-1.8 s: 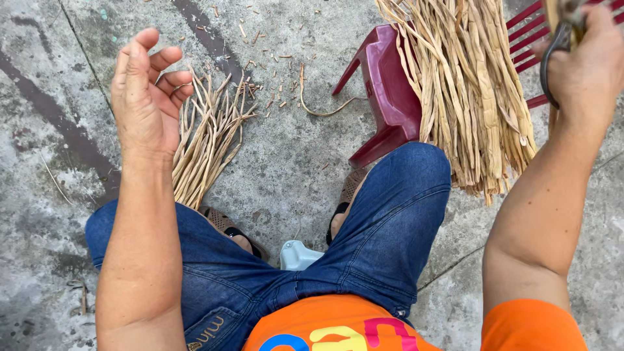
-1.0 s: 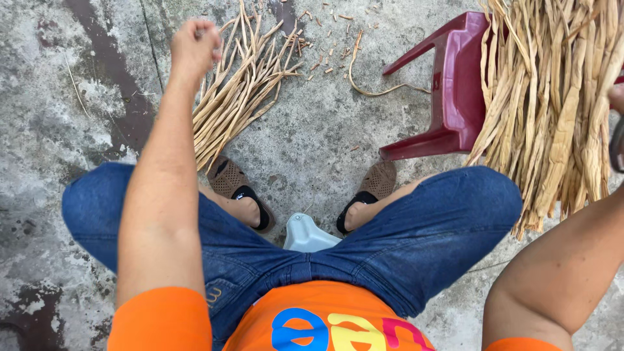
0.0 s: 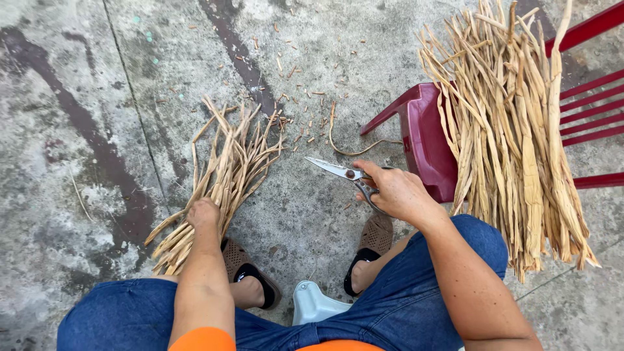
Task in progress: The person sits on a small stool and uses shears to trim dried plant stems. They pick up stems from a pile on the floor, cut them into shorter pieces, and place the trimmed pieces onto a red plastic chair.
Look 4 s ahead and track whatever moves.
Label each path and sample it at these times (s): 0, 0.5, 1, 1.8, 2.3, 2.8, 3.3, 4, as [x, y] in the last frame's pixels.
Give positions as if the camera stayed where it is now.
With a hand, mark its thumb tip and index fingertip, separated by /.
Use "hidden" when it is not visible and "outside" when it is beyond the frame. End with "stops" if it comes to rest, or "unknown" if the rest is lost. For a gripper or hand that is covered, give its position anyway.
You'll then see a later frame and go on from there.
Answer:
metal shears: [355, 175] [360, 171] [355, 161] [346, 152] [365, 147] [355, 153] [336, 164] [322, 195]
small bunch of dried stems: [208, 190] [201, 155] [159, 139] [225, 109] [218, 107] [222, 109] [245, 115] [227, 130]
left hand: [209, 201]/[207, 205] [208, 158]/[209, 162] [122, 108]/[135, 95] [188, 84]/[201, 76] [177, 81]/[191, 78] [200, 79]/[197, 73] [222, 88]/[221, 66] [196, 75]/[196, 57]
right hand: [361, 197]/[356, 163] [351, 198]/[358, 160] [335, 170]/[338, 152] [331, 155]/[322, 153] [344, 154]/[344, 143] [332, 165]/[335, 147] [318, 181]/[316, 166] [311, 208]/[312, 199]

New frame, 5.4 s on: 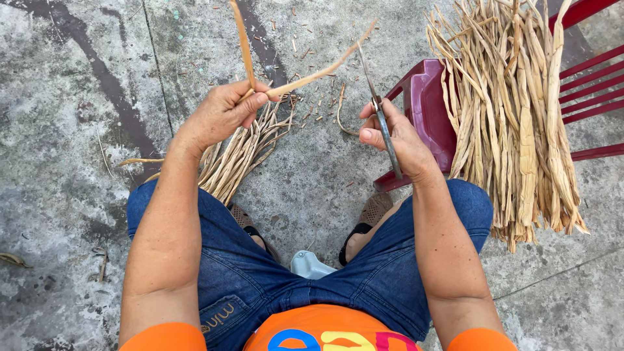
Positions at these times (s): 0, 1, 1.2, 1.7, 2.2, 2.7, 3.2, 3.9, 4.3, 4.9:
metal shears: [377, 107] [390, 107] [389, 104] [393, 111] [340, 129] [317, 146] outside [533, 108] [606, 75] [386, 109]
small bunch of dried stems: [244, 99] [225, 146] [225, 151] [227, 152] [264, 110] [252, 107] outside [546, 146] [549, 116] [549, 116]
left hand: [265, 96]/[274, 100] [288, 138]/[284, 135] [292, 147]/[282, 146] [288, 143]/[280, 142] [264, 71]/[284, 78] [189, 38]/[204, 32] [201, 42]/[221, 31] [225, 45]/[235, 43] [235, 92]/[231, 88] [233, 176]/[224, 171]
right hand: [358, 136]/[363, 117] [363, 131]/[379, 111] [362, 129]/[379, 110] [368, 121]/[378, 118] [318, 143]/[321, 117] [300, 162]/[301, 144] outside [518, 115]/[545, 93] [578, 89]/[610, 67] [372, 125]/[377, 91]

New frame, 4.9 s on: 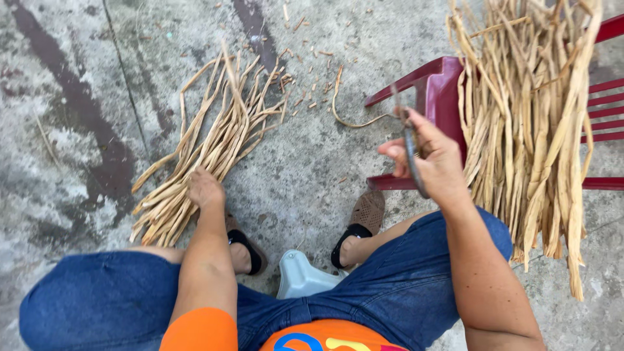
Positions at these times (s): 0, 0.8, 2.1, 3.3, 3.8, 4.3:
metal shears: [407, 132] [389, 124] [391, 109] [348, 123] [335, 133] [307, 162]
small bunch of dried stems: [216, 161] [230, 193] [233, 162] [229, 90] [226, 90] [222, 96]
left hand: [208, 172]/[197, 165] [228, 185]/[219, 183] [238, 170]/[227, 167] [176, 39]/[184, 38] [184, 49]/[191, 41] [189, 40]/[196, 25]
right hand: [389, 149]/[397, 107] [374, 154]/[385, 113] [376, 135]/[388, 98] [342, 123]/[331, 115] [317, 140]/[318, 118] [298, 180]/[302, 166]

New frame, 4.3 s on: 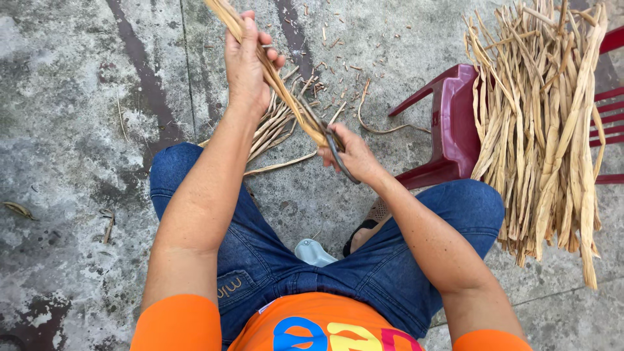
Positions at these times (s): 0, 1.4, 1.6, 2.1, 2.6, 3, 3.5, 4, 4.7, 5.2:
metal shears: [329, 137] [372, 110] [372, 110] [428, 95] [444, 93] [414, 106] [413, 104] [365, 130] [550, 114] [565, 148]
small bunch of dried stems: [265, 66] [298, 84] [298, 86] [294, 93] [300, 100] [297, 91] [300, 99] [284, 100] [535, 134] [564, 181]
left hand: [248, 17]/[254, 10] [320, 81]/[310, 91] [320, 82]/[311, 91] [313, 95]/[308, 103] [315, 107]/[307, 119] [307, 96]/[308, 109] [310, 103]/[305, 119] [277, 56]/[291, 72] [274, 53]/[292, 55] [266, 66]/[277, 70]
right hand: [319, 151]/[324, 140] [350, 129]/[361, 113] [352, 129]/[360, 119] [408, 105]/[406, 93] [431, 96]/[421, 97] [398, 113]/[396, 106] [399, 109]/[395, 113] [341, 140]/[347, 114] [539, 119]/[552, 83] [554, 161]/[574, 146]

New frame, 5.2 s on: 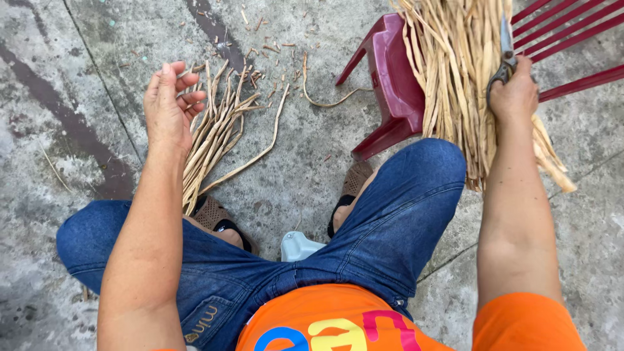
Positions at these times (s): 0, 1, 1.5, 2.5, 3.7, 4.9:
metal shears: [508, 63] [364, 76] [348, 73] [342, 88] [291, 130] [275, 141]
pair of dried stems: hidden hidden [208, 182] [209, 82] [146, 67] [244, 110]
left hand: [163, 64]/[181, 65] [202, 174]/[195, 171] [202, 169]/[197, 169] [218, 85]/[227, 88] [97, 43]/[109, 33] [229, 75]/[235, 69]
right hand: [501, 80]/[516, 59] [346, 87]/[352, 60] [335, 90]/[337, 62] [324, 86]/[325, 77] [289, 147]/[287, 140] [275, 161]/[268, 144]

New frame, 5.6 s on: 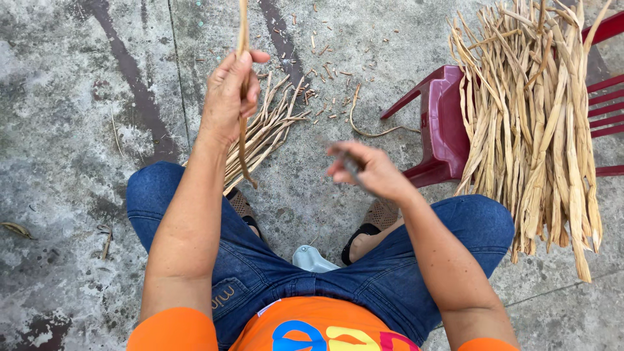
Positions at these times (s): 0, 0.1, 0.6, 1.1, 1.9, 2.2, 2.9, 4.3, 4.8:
metal shears: [349, 164] [374, 132] [382, 116] [387, 116] [384, 123] [353, 146] [315, 153] [616, 123] [380, 129]
pair of dried stems: [242, 88] [253, 85] [282, 124] [278, 121] [281, 126] [274, 99] [257, 125] [597, 109] [597, 109]
left hand: [247, 55]/[265, 62] [265, 70]/[279, 78] [310, 121]/[316, 124] [307, 118]/[312, 119] [304, 126]/[312, 132] [279, 84]/[297, 90] [197, 63]/[216, 58] [234, 85]/[236, 82] [237, 164]/[229, 156]
right hand: [334, 179]/[328, 151] [353, 153]/[357, 127] [360, 141]/[368, 120] [366, 132]/[372, 126] [364, 136]/[370, 134] [329, 150]/[333, 134] [302, 180]/[304, 156] [590, 135]/[620, 115] [388, 148]/[383, 121]

